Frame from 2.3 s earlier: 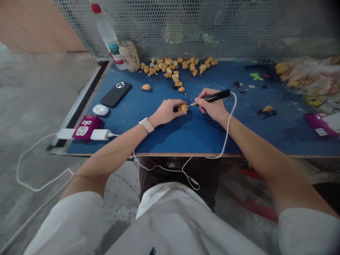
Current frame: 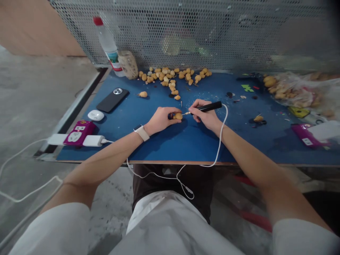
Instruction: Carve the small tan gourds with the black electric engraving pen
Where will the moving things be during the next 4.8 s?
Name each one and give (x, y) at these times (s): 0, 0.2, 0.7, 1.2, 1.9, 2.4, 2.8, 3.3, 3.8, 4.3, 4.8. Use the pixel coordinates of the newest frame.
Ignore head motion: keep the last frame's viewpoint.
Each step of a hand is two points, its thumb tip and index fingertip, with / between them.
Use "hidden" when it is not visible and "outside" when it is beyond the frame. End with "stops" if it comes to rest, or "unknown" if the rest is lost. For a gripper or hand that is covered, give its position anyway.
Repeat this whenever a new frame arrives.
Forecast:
small tan gourd with dark end: (177, 116) (178, 116) (176, 115) (176, 116) (175, 115) (174, 113) (175, 114) (175, 114) (175, 115) (176, 111) (173, 103)
left hand: (181, 121)/(181, 114) (180, 120)/(182, 113) (179, 118)/(180, 112) (178, 120)/(179, 114) (178, 119)/(178, 113) (177, 117)/(179, 110) (177, 118)/(179, 111) (178, 118)/(180, 112) (178, 119)/(180, 112) (179, 114)/(179, 106) (172, 98)/(174, 100)
right hand: (185, 108)/(193, 112) (185, 108)/(193, 112) (185, 106)/(193, 111) (184, 107)/(192, 112) (184, 107)/(191, 112) (185, 106)/(191, 110) (185, 106)/(192, 111) (185, 106)/(192, 111) (184, 107)/(192, 112) (188, 105)/(193, 110) (193, 100)/(196, 106)

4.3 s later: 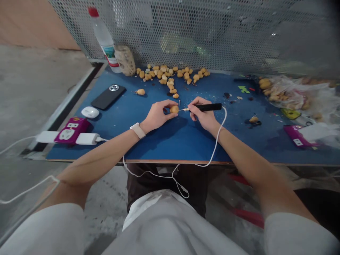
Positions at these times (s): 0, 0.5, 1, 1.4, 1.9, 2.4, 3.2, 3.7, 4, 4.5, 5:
small tan gourd with dark end: (174, 110) (171, 102) (174, 107) (175, 109) (174, 108) (175, 109) (174, 110) (170, 108) (170, 107) (171, 106) (169, 104)
black electric engraving pen: (205, 108) (208, 106) (209, 106) (205, 109) (204, 109) (205, 110) (205, 109) (205, 102) (203, 102) (201, 105) (195, 107)
left hand: (176, 113)/(177, 105) (170, 97)/(172, 99) (176, 113)/(176, 103) (176, 115)/(178, 105) (176, 115)/(177, 105) (175, 114)/(178, 106) (176, 115)/(178, 107) (173, 112)/(172, 105) (173, 112)/(172, 105) (173, 111)/(172, 103) (171, 108)/(170, 102)
right hand: (186, 104)/(191, 109) (192, 100)/(194, 106) (191, 100)/(194, 106) (186, 105)/(189, 109) (185, 106)/(189, 109) (184, 107)/(189, 108) (186, 104)/(191, 109) (196, 96)/(192, 96) (196, 95)/(194, 97) (192, 99)/(187, 102) (185, 109)/(184, 103)

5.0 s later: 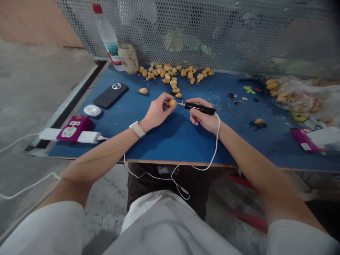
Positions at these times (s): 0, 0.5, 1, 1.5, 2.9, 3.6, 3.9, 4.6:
small tan gourd with dark end: (172, 103) (172, 103) (170, 103) (173, 105) (172, 108) (174, 112) (173, 112) (172, 108)
black electric engraving pen: (199, 108) (193, 119) (193, 112) (192, 114) stops
left hand: (174, 108)/(173, 102) (174, 106)/(176, 100) (169, 97)/(170, 105) (172, 99)/(173, 108) (174, 114)/(169, 112) (175, 117)/(172, 115) (175, 117)/(173, 114) (173, 113)/(172, 108)
right hand: (189, 110)/(187, 103) (189, 118)/(189, 111) (183, 113)/(184, 113) (182, 114)/(182, 116) (182, 116)/(181, 116) (184, 119)/(181, 117) (185, 119)/(182, 117) (184, 117)/(183, 115)

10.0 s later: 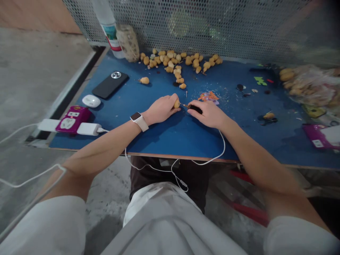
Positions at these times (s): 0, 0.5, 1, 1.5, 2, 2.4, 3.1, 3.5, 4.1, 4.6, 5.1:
small tan gourd with dark end: (176, 103) (176, 104) (177, 104) (177, 104) (176, 104) (176, 101) (173, 96) (172, 96) (179, 105) (178, 108) (179, 108)
black electric engraving pen: (197, 109) (197, 109) (197, 109) (197, 109) (197, 110) (199, 98) (218, 85) (222, 86) (219, 99) (213, 107) (212, 108)
left hand: (178, 108)/(176, 104) (178, 109)/(177, 104) (178, 108)/(176, 103) (178, 108)/(176, 103) (178, 108)/(176, 103) (177, 107)/(177, 101) (174, 103)/(174, 96) (173, 101)/(175, 95) (180, 111)/(181, 104) (180, 113)/(182, 106) (180, 113)/(182, 108)
right hand: (187, 110)/(185, 110) (187, 110)/(186, 110) (187, 109)/(186, 109) (187, 110)/(186, 110) (187, 111)/(186, 110) (192, 101)/(195, 94) (208, 94)/(215, 77) (217, 82)/(213, 78) (205, 94)/(204, 96) (194, 108)/(193, 105) (191, 108)/(191, 107)

